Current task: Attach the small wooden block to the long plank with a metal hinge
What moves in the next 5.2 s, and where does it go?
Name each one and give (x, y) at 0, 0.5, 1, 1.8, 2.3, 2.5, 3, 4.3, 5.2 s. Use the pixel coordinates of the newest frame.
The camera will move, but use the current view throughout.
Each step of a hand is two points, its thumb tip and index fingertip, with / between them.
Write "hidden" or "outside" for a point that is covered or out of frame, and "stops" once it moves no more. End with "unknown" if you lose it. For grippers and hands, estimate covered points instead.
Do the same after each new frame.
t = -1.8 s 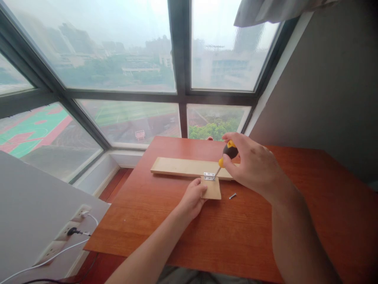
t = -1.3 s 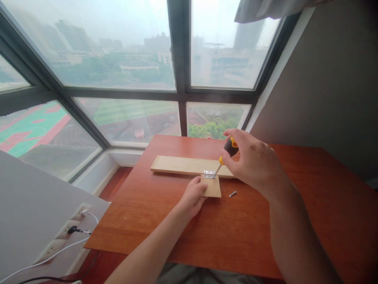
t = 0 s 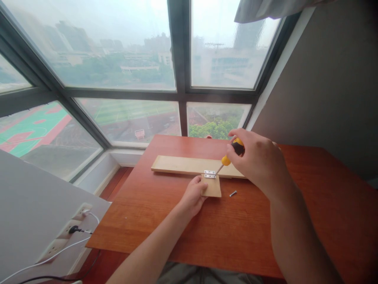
yellow and black screwdriver: (227, 159) (227, 158) (228, 158) (227, 156) (248, 148) (259, 143) (240, 176) (239, 173) (242, 175)

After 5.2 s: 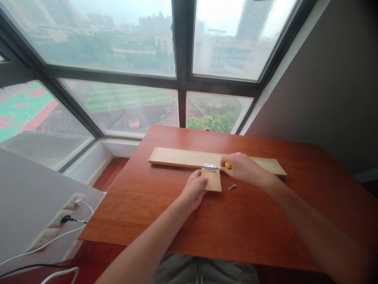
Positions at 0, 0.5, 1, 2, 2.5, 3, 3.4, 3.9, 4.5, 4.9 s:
yellow and black screwdriver: (242, 169) (263, 189) (260, 194) (268, 155) (244, 144) (243, 145) (241, 147) (236, 146) (233, 146) (231, 147)
small wooden block: (211, 181) (212, 181) (212, 181) (212, 181) (208, 182) (200, 181) (201, 181) (201, 187) stops
silver screw: (218, 168) (234, 186) stops
left hand: (211, 181)/(210, 171) (210, 181)/(210, 172) (210, 181)/(210, 172) (210, 181)/(209, 172) (210, 179)/(209, 172) (196, 176)/(194, 167) (196, 187)/(201, 178) (197, 188)/(209, 183) (200, 164)/(200, 151) (200, 169)/(198, 153)
right hand: (225, 167)/(224, 170) (240, 186)/(240, 189) (237, 190)/(238, 192) (256, 143)/(256, 130) (236, 126)/(237, 125) (234, 129)/(235, 128) (232, 130)/(234, 131) (230, 128)/(232, 130) (231, 126)/(233, 129) (228, 128)/(230, 130)

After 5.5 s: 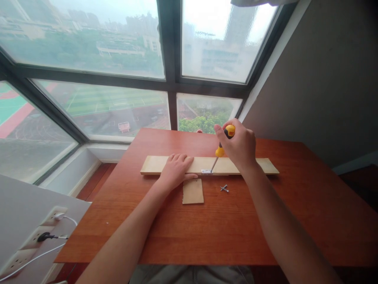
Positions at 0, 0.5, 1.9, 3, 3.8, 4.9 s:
right hand: (216, 127)/(223, 131) (220, 130)/(228, 135) (222, 128)/(231, 135) (219, 134)/(222, 122) (224, 134)/(225, 131) (217, 134)/(221, 130)

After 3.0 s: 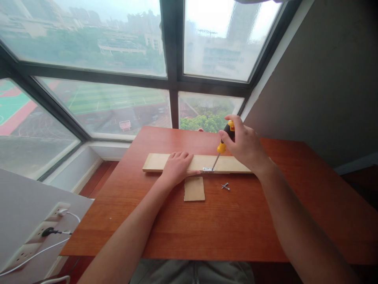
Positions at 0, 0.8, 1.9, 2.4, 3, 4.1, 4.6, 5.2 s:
right hand: (221, 132)/(224, 120) (226, 132)/(227, 130) (219, 131)/(223, 128) (224, 132)/(223, 126) (225, 135)/(223, 125) (225, 133)/(222, 127) (225, 138)/(221, 131) (223, 137)/(224, 132)

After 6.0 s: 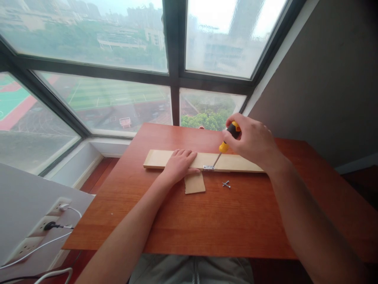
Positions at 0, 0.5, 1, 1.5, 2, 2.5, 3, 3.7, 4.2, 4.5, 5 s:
yellow and black screwdriver: (224, 145) (225, 144) (220, 143) (218, 144) (217, 147) (215, 146) stops
right hand: (227, 134)/(228, 128) (225, 133)/(228, 126) (231, 135)/(225, 125) (226, 137)/(221, 129) (217, 129)/(223, 130) (215, 130)/(217, 128) (216, 133)/(215, 129) (213, 132)/(214, 128) (213, 131)/(215, 128) (217, 134)/(214, 125) (216, 133)/(213, 125)

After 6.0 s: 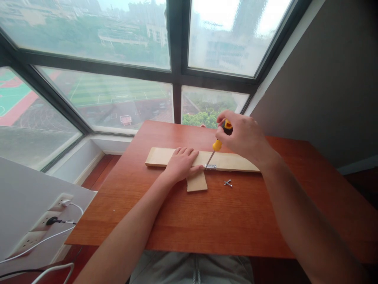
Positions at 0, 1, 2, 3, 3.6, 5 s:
yellow and black screwdriver: (218, 144) (217, 142) (217, 142) (217, 139) (231, 143) (230, 145)
right hand: (221, 129)/(218, 125) (221, 131)/(215, 122) (218, 129)/(219, 121) (224, 131)/(219, 118) (240, 133)/(234, 123) (232, 131)/(232, 125)

